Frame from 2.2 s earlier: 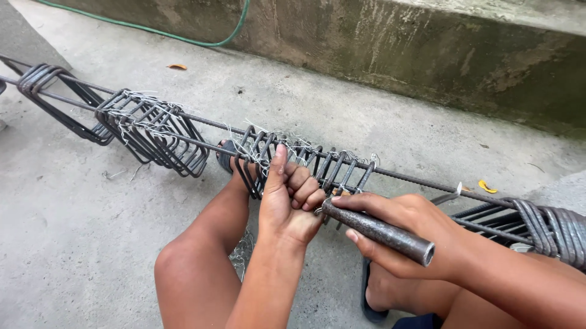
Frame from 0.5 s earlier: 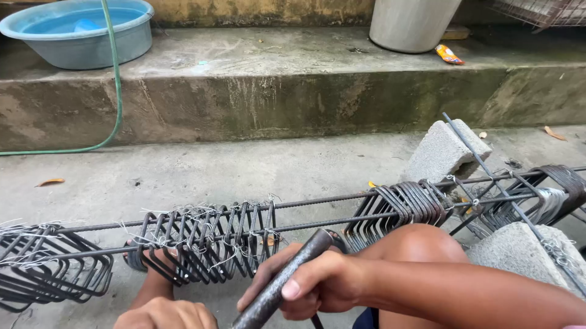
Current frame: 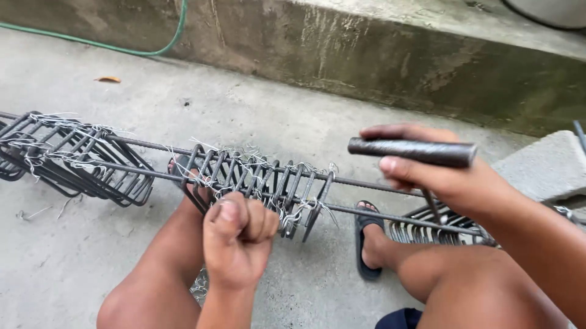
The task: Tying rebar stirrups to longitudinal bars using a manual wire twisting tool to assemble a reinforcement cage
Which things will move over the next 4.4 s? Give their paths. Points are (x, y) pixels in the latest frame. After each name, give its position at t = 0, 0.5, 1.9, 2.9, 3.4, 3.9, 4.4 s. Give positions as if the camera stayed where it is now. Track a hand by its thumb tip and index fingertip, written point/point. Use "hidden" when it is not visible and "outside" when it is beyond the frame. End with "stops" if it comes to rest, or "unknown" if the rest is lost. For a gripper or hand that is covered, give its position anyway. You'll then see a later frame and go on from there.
T-handled steel wire twisting tool: (412, 152) (335, 151) (330, 157) (296, 163) (287, 156) (318, 122) (367, 127)
thin bent piece of tie wire: hidden (277, 183) (279, 189) (261, 206) (249, 183) (267, 135) (343, 157)
left hand: (233, 211)/(233, 234) (254, 161)/(274, 169) (266, 177)/(265, 171) (234, 187)/(240, 183) (237, 178)/(243, 172) (230, 177)/(235, 172) (253, 189)/(247, 166)
right hand: (387, 170)/(363, 138) (320, 170)/(300, 153) (318, 171)/(301, 152) (285, 181)/(266, 168) (265, 181)/(250, 141) (296, 140)/(293, 107) (344, 142)/(335, 113)

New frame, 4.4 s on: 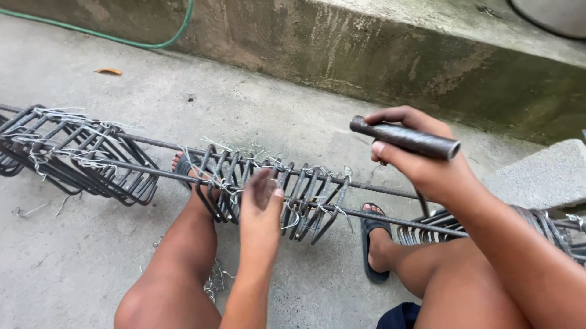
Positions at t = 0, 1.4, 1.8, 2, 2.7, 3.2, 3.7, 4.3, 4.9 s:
T-handled steel wire twisting tool: (405, 138) (477, 155) (435, 179) (446, 155) (414, 146) (434, 147) (467, 135) (436, 148) (381, 194)
thin bent piece of tie wire: (376, 167) (416, 150) hidden hidden hidden hidden hidden hidden hidden
twisted piece of tie wire: hidden (432, 225) (433, 231) (428, 233) (388, 200) (420, 220) (414, 200) (364, 223) (367, 189)
left hand: (277, 194)/(271, 171) (425, 234)/(421, 227) (430, 239)/(418, 236) (431, 247)/(422, 242) (390, 214)/(392, 214) (409, 228)/(411, 244) (441, 193)/(432, 200) (351, 158)/(363, 153) (341, 143)/(356, 135)
right hand: (379, 152)/(371, 122) (448, 161)/(436, 135) (408, 191)/(392, 165) (419, 169)/(406, 147) (394, 146)/(380, 127) (410, 152)/(397, 128) (435, 138)/(439, 103) (412, 150)/(401, 123) (356, 216)/(334, 192)

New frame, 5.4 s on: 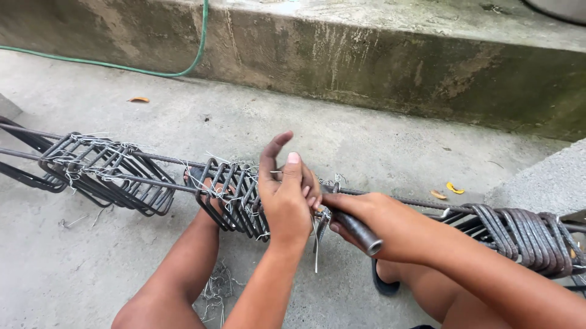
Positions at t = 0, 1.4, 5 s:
T-handled steel wire twisting tool: (353, 227) (409, 195) hidden
twisted piece of tie wire: (315, 228) (378, 259) hidden
left hand: (289, 156)/(287, 133) (392, 272)/(403, 276) unknown
right hand: (343, 224)/(320, 205) (375, 204)/(360, 178) unknown

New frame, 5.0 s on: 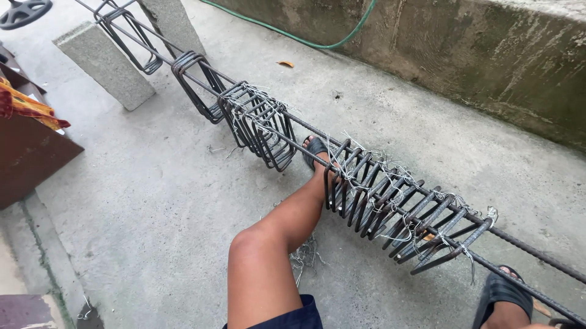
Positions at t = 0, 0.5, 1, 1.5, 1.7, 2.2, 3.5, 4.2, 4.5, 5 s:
T-handled steel wire twisting tool: hidden hidden hidden outside (565, 255) (519, 260) (558, 276) (543, 304) outside (557, 295)
twisted piece of tie wire: hidden hidden hidden hidden outside outside (511, 290) (498, 299) (505, 305) (502, 305)

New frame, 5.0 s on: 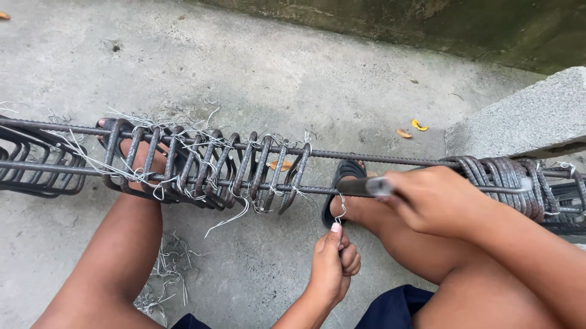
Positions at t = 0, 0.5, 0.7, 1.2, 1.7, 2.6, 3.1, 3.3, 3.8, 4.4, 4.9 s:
T-handled steel wire twisting tool: (364, 187) (379, 134) (306, 159) (275, 188) (267, 174) (234, 178) (258, 191) (259, 190) (274, 198) (284, 189) (285, 194)
twisted piece of tie wire: (341, 208) (360, 216) (360, 260) (309, 258) (295, 241) (298, 247) (301, 244) (303, 246) (307, 252) (305, 256) (303, 258)
left hand: (333, 227)/(340, 248) (351, 241)/(347, 265) (350, 282)/(338, 300) (302, 284)/(294, 295) (293, 265)/(285, 270) (292, 268)/(283, 273) (291, 262)/(285, 271) (293, 263)/(287, 270) (299, 265)/(292, 272) (300, 267)/(292, 276) (298, 269)/(292, 279)
right hand: (392, 197)/(392, 194) (402, 157)/(394, 147) (349, 171)/(323, 154) (319, 205)/(303, 187) (301, 178)/(298, 169) (282, 180)/(267, 173) (291, 187)/(288, 186) (312, 194)/(294, 185) (326, 209)/(301, 193) (329, 194)/(311, 177) (317, 198)/(325, 193)

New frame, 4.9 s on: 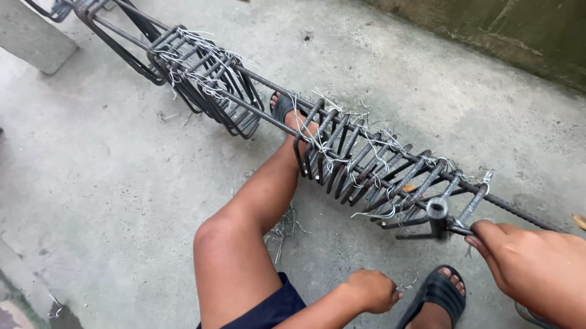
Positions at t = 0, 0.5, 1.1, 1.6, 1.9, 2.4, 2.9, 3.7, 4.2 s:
T-handled steel wire twisting tool: (440, 220) (443, 233) (452, 241) (448, 239) (450, 230) (446, 220) (424, 199) (401, 163) (389, 172)
twisted piece of tie wire: (407, 287) (408, 292) (406, 288) (406, 291) (407, 288) (418, 291) (428, 289) (426, 282) (425, 279)
left hand: (398, 294)/(383, 298) (399, 297)/(383, 298) (399, 293)/(383, 294) (399, 295)/(382, 295) (399, 295)/(384, 297) (406, 297)/(391, 296) (413, 294)/(398, 294) (413, 292)/(399, 292) (413, 289)/(400, 289)
right hand: (478, 242)/(489, 242) (487, 262)/(500, 253) (510, 280)/(507, 261) (503, 269)/(501, 247) (499, 258)/(499, 246) (487, 239)/(500, 236) (472, 222)/(483, 213) (439, 183)/(449, 180) (421, 177)/(440, 181)

